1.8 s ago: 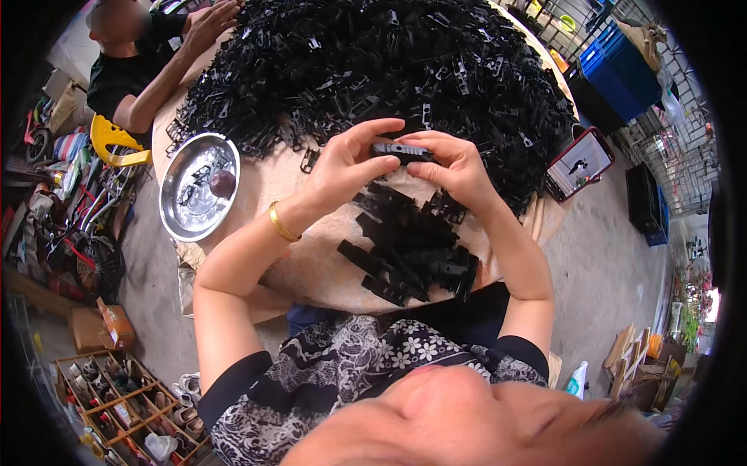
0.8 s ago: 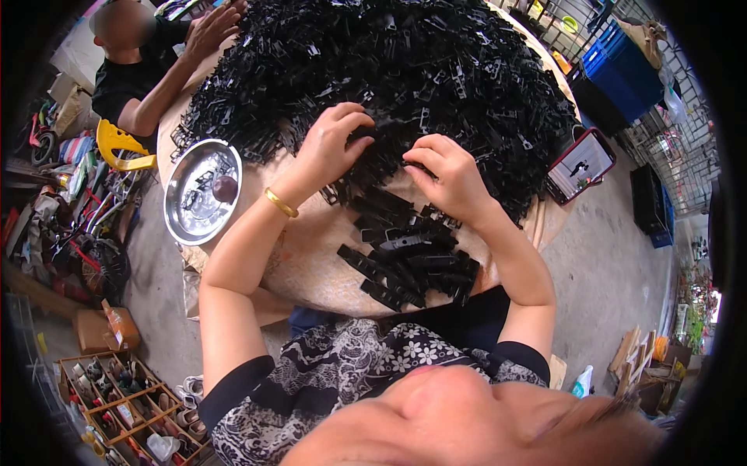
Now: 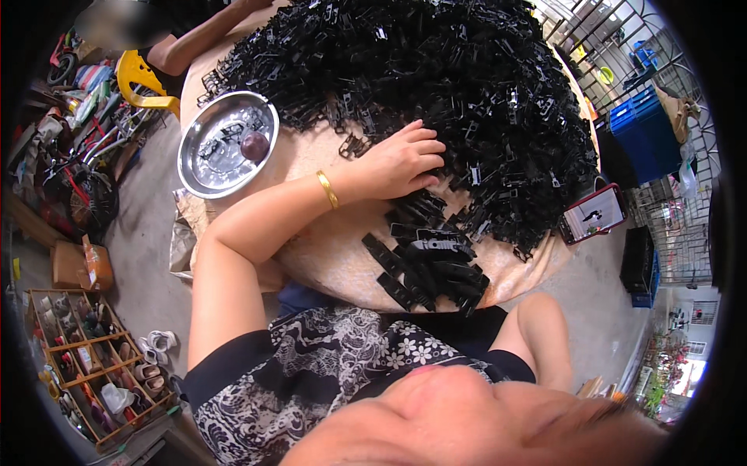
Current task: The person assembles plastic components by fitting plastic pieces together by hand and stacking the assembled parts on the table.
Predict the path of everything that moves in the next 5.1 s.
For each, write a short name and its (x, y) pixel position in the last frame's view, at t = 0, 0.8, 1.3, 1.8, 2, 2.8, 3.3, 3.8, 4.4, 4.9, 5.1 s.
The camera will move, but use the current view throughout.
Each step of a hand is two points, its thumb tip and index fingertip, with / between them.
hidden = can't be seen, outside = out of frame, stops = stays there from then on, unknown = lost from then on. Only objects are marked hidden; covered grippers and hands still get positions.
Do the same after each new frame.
black plastic clip body: hidden hidden hidden hidden hidden hidden hidden hidden (414, 129) (443, 141) (444, 141)
left hand: (435, 181)/(440, 164) (394, 92)/(394, 78) (390, 105)/(395, 87) (385, 99)/(392, 85) (385, 99)/(396, 87) (396, 116)/(418, 96) (394, 109)/(414, 89) (398, 104)/(405, 86) (396, 142)/(417, 127) (433, 148)/(437, 126) (433, 147)/(440, 128)
right hand: (516, 416)/(509, 424) (463, 437)/(450, 459) (471, 419)/(465, 421) (478, 425)/(472, 428) (499, 446)/(476, 458) (487, 440)/(468, 446) (458, 405)/(461, 401) (469, 236)/(469, 242) (476, 141)/(470, 132) (462, 162)/(465, 152) (464, 162)/(465, 153)

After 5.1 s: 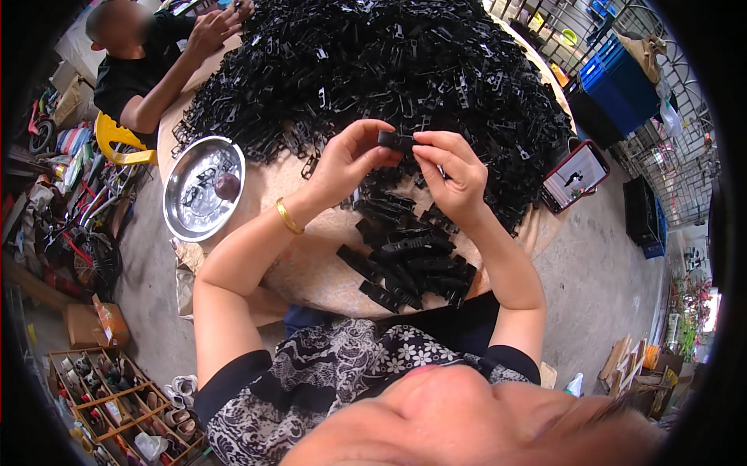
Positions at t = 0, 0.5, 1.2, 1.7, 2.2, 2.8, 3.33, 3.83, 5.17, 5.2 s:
black plastic clip body: (397, 141) (394, 147) (363, 124) (397, 142) (397, 149) (383, 155) (397, 156) (417, 240) (444, 266) (444, 266)
slotted black plastic piece: hidden hidden hidden (426, 137) (407, 145) (388, 154) hidden hidden hidden hidden
left hand: (388, 150)/(392, 129) (388, 150)/(401, 134) (346, 112)/(357, 104) (379, 142)/(390, 126) (386, 153)/(392, 132) (392, 164)/(395, 135) (391, 160)/(401, 133) (406, 244)/(419, 237) (337, 111)/(327, 98) (342, 116)/(334, 101)
right hand: (421, 157)/(418, 148) (410, 172)/(398, 159) (395, 174)/(385, 163) (419, 144)/(424, 134) (409, 152)/(412, 144) (406, 164)/(404, 149) (423, 149)/(410, 148) (426, 184)/(421, 176) (417, 148)/(407, 148) (414, 149)/(406, 147)

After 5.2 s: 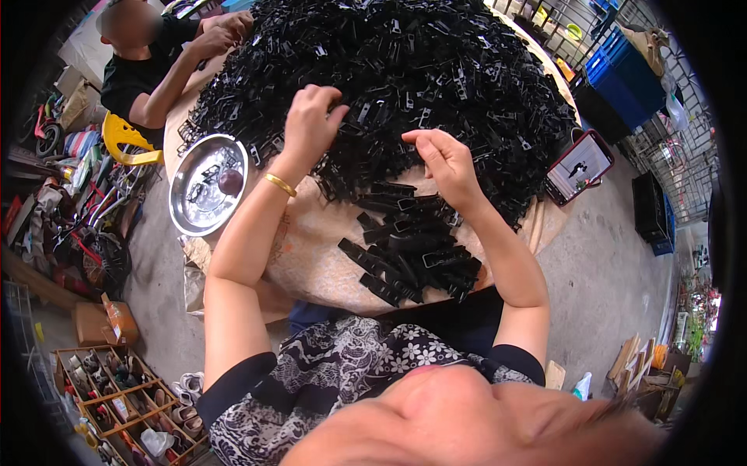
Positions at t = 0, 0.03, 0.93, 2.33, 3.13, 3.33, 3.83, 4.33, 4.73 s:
black plastic clip body: hidden hidden (392, 127) (395, 120) (431, 133) (407, 137) (409, 145) (386, 134) (373, 128)
left hand: (339, 107)/(328, 94) (344, 112)/(335, 97) (389, 146)/(393, 123) (159, 441)/(88, 115) (188, 419)/(109, 191) (195, 440)/(91, 210) (257, 367)/(263, 75) (365, 132)/(371, 124) (348, 123)/(359, 117)
right hand: (416, 140)/(407, 141) (414, 142)/(406, 140) (419, 142)/(421, 131) (424, 131)/(431, 115) (428, 143)/(434, 125) (416, 148)/(420, 129) (412, 154)/(414, 133) (399, 160)/(403, 129) (401, 171)/(387, 158)

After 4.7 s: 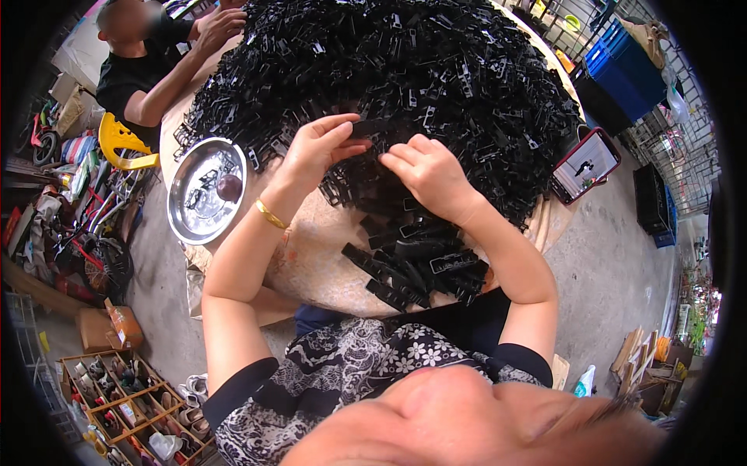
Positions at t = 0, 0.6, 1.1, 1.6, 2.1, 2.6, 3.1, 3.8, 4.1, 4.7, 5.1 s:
black plastic clip body: (373, 127) (398, 154) (389, 153) (401, 159) (419, 259) hidden hidden hidden hidden hidden hidden
black plastic clip assembly: hidden hidden hidden hidden (430, 201) (438, 184) (425, 258) hidden hidden hidden hidden
left hand: (348, 123)/(358, 116) (380, 152)/(393, 141) (384, 159)/(387, 133) (388, 166)/(389, 132) (410, 271)/(431, 264) (407, 273)/(422, 259) (398, 204)/(409, 177) (408, 210)/(413, 185) (413, 210)/(414, 186) (385, 168)/(388, 137) (384, 168)/(393, 137)
right hand: (403, 171)/(389, 158) (403, 167)/(406, 141) (401, 179)/(399, 149) (409, 170)/(401, 151) (434, 208)/(423, 187) (450, 203)/(435, 171) (438, 270)/(428, 246) (352, 113)/(345, 108) (343, 113)/(351, 99) (404, 138)/(399, 123) (430, 122)/(422, 114)

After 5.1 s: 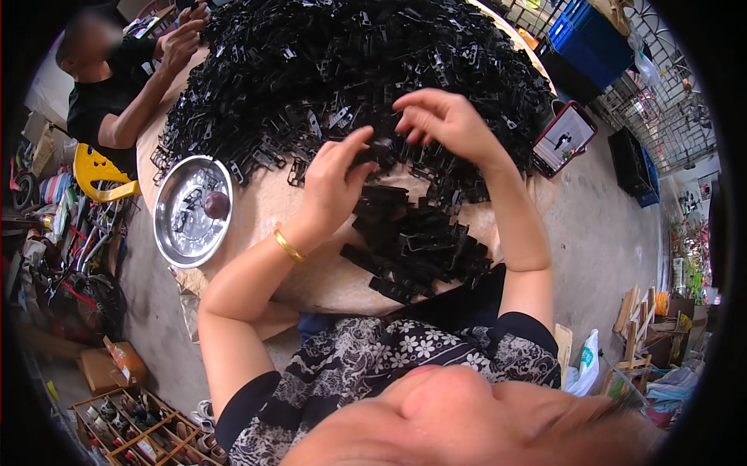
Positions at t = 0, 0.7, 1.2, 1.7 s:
black plastic clip body: (371, 151) (355, 146) (358, 152) (365, 149)
left hand: (367, 165)/(373, 133) (351, 151)/(358, 132) (352, 163)/(366, 137) (363, 159)/(365, 134)
right hand: (408, 114)/(398, 107) (414, 114)/(405, 103) (378, 154)/(376, 141) (383, 147)/(382, 137)

